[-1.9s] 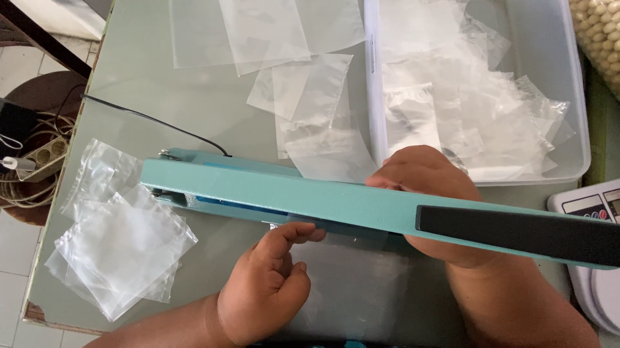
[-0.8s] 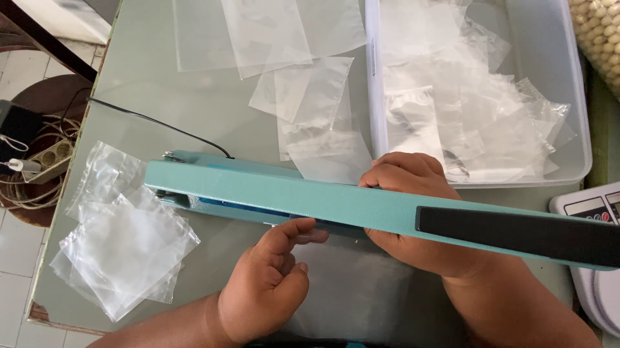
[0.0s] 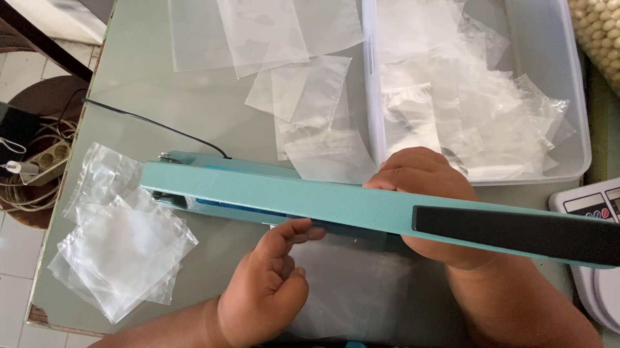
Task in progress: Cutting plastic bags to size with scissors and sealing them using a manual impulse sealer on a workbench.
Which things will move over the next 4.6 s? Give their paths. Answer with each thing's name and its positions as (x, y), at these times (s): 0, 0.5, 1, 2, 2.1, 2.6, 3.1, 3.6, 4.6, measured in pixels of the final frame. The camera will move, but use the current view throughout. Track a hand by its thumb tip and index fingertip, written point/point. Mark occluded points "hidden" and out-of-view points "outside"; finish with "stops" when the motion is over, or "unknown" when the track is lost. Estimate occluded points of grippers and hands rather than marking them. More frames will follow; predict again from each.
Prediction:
teal impulse sealer: (327, 204) (327, 204) (320, 202) (310, 200) (310, 200) (311, 199) (309, 197) stops
left hand: (297, 274)/(305, 227) (295, 276)/(306, 231) (295, 273)/(306, 232) (293, 274)/(306, 229) (294, 275)/(306, 229) (294, 272)/(315, 237) stops
right hand: (389, 190)/(373, 195) (493, 155)/(485, 129) (480, 272)/(530, 247) (449, 226)/(467, 221) (448, 226)/(459, 218) (413, 234)/(434, 216) stops

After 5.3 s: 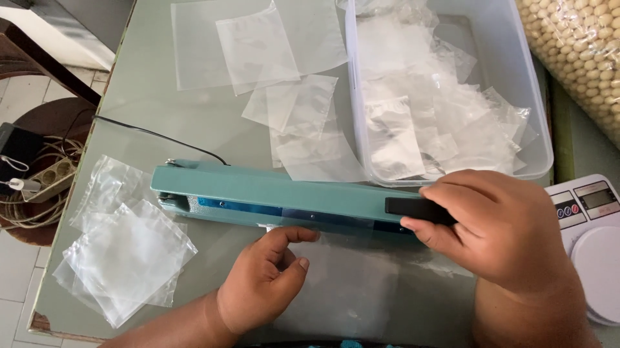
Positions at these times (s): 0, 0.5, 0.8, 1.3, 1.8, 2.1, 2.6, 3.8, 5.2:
teal impulse sealer: (308, 201) (317, 199) (312, 200) (312, 200) (312, 200) (312, 200) (312, 200) (330, 204) (341, 209)
small clear plastic bag: (327, 268) (328, 269) (327, 269) (328, 272) (336, 280) (340, 289) (334, 302) (266, 281) (306, 290)
left hand: (300, 262)/(313, 238) (300, 261)/(314, 241) (297, 256)/(310, 240) (297, 254)/(306, 240) (298, 273)/(305, 273) (298, 284)/(309, 287) (297, 283)/(313, 288) (260, 251)/(268, 249) (271, 211)/(316, 260)
right hand: (408, 218)/(436, 199) (546, 266)/(589, 195) (546, 278)/(566, 280) (366, 233)/(363, 249) (384, 271)/(381, 278) (390, 297)/(385, 289) (473, 234)/(470, 214) (453, 232)/(439, 222) (458, 237)/(443, 232)

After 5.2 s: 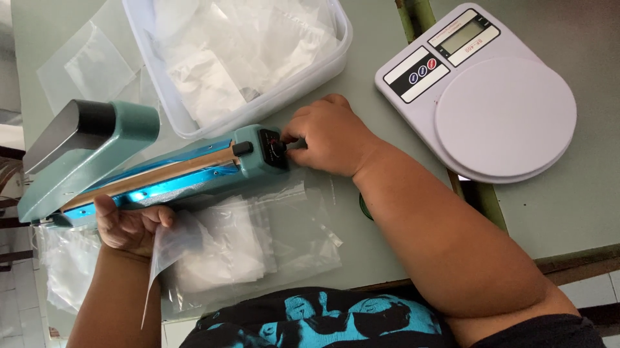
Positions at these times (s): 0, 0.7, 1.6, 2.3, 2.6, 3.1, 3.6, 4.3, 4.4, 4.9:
teal impulse sealer: (153, 174) (154, 174) (150, 174) (142, 179) (139, 174) stops
small clear plastic bag: (172, 251) (180, 254) (200, 258) (207, 257) (204, 247) (210, 232) (212, 238) (130, 241) (134, 237) (143, 233)
left hand: (96, 200)/(170, 224) (95, 196)/(180, 219) (129, 180)/(199, 203) (201, 199)/(204, 209) (218, 238)/(215, 235) (214, 235)/(202, 224) (193, 240)/(220, 238) (132, 222)/(143, 237) (129, 226)/(132, 247) (119, 217)/(157, 224)
right hand: (293, 151)/(287, 152) (290, 153)/(283, 151) (276, 157)/(288, 148) (272, 154)/(281, 148) (255, 187)/(272, 182) (234, 214)/(237, 220) (218, 225)/(217, 213) (122, 249)/(117, 217) (132, 236)/(112, 202) (129, 217)/(102, 185)

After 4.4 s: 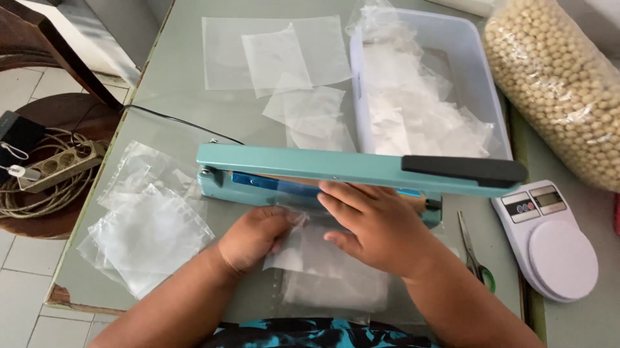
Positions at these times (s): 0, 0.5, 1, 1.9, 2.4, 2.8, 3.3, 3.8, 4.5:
teal impulse sealer: (329, 176) (329, 176) (329, 176) (323, 183) stops
left hand: (290, 218)/(285, 239) (281, 205)/(306, 226) (283, 207)/(305, 227) (279, 217)/(303, 229) (285, 215)/(302, 222) (283, 212)/(299, 216) stops
right hand: (327, 235)/(323, 197) (308, 213)/(299, 173) (422, 227)/(444, 213) (399, 202)/(420, 183) (391, 206)/(406, 184) stops

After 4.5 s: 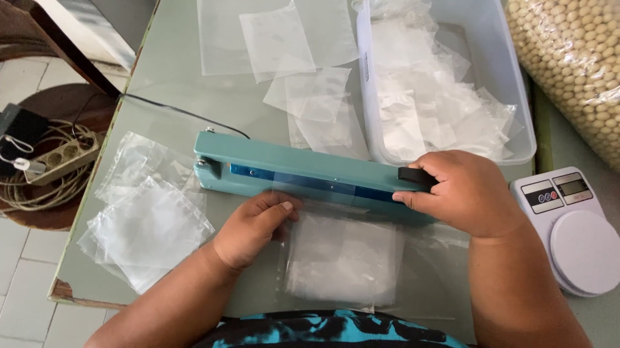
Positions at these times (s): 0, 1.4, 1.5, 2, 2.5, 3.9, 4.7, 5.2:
small clear plastic bag: (316, 232) (313, 223) (313, 224) (312, 223) (314, 223) outside outside outside
left hand: (286, 205)/(299, 208) (284, 194)/(297, 209) (283, 194)/(297, 209) (283, 194)/(284, 216) (284, 198)/(281, 218) outside outside (399, 342)/(404, 323)
right hand: (398, 196)/(416, 179) (443, 188)/(466, 168) (429, 223)/(443, 213) (351, 195)/(346, 218) (349, 203)/(344, 220) outside outside outside

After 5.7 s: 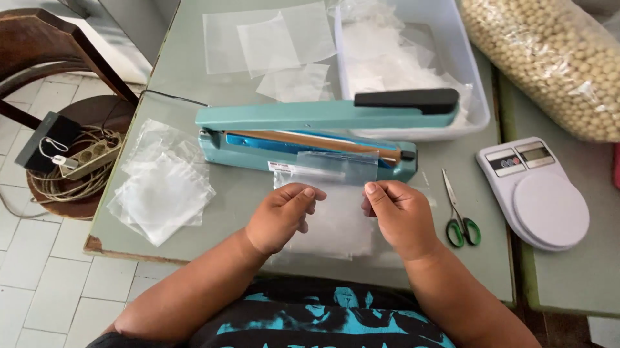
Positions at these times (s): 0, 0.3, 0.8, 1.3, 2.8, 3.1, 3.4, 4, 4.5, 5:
small clear plastic bag: (335, 198) (332, 180) (329, 195) (325, 192) (325, 191) (325, 190) (325, 191) (326, 190) (329, 201) (330, 201)
left hand: (308, 189)/(320, 196) (303, 174)/(317, 181) (306, 177)/(322, 188) (307, 181)/(321, 194) (304, 175)/(322, 192) (304, 174)/(321, 191) (305, 174)/(321, 193) (307, 176)/(323, 194) stops
right hand: (371, 183)/(364, 198) (363, 168)/(357, 182) (368, 169)/(362, 179) (355, 169)/(359, 148) (333, 168)/(344, 150) (331, 158)/(351, 150) (333, 157)/(344, 145) (334, 157)/(342, 143) (444, 115)/(444, 110) unknown

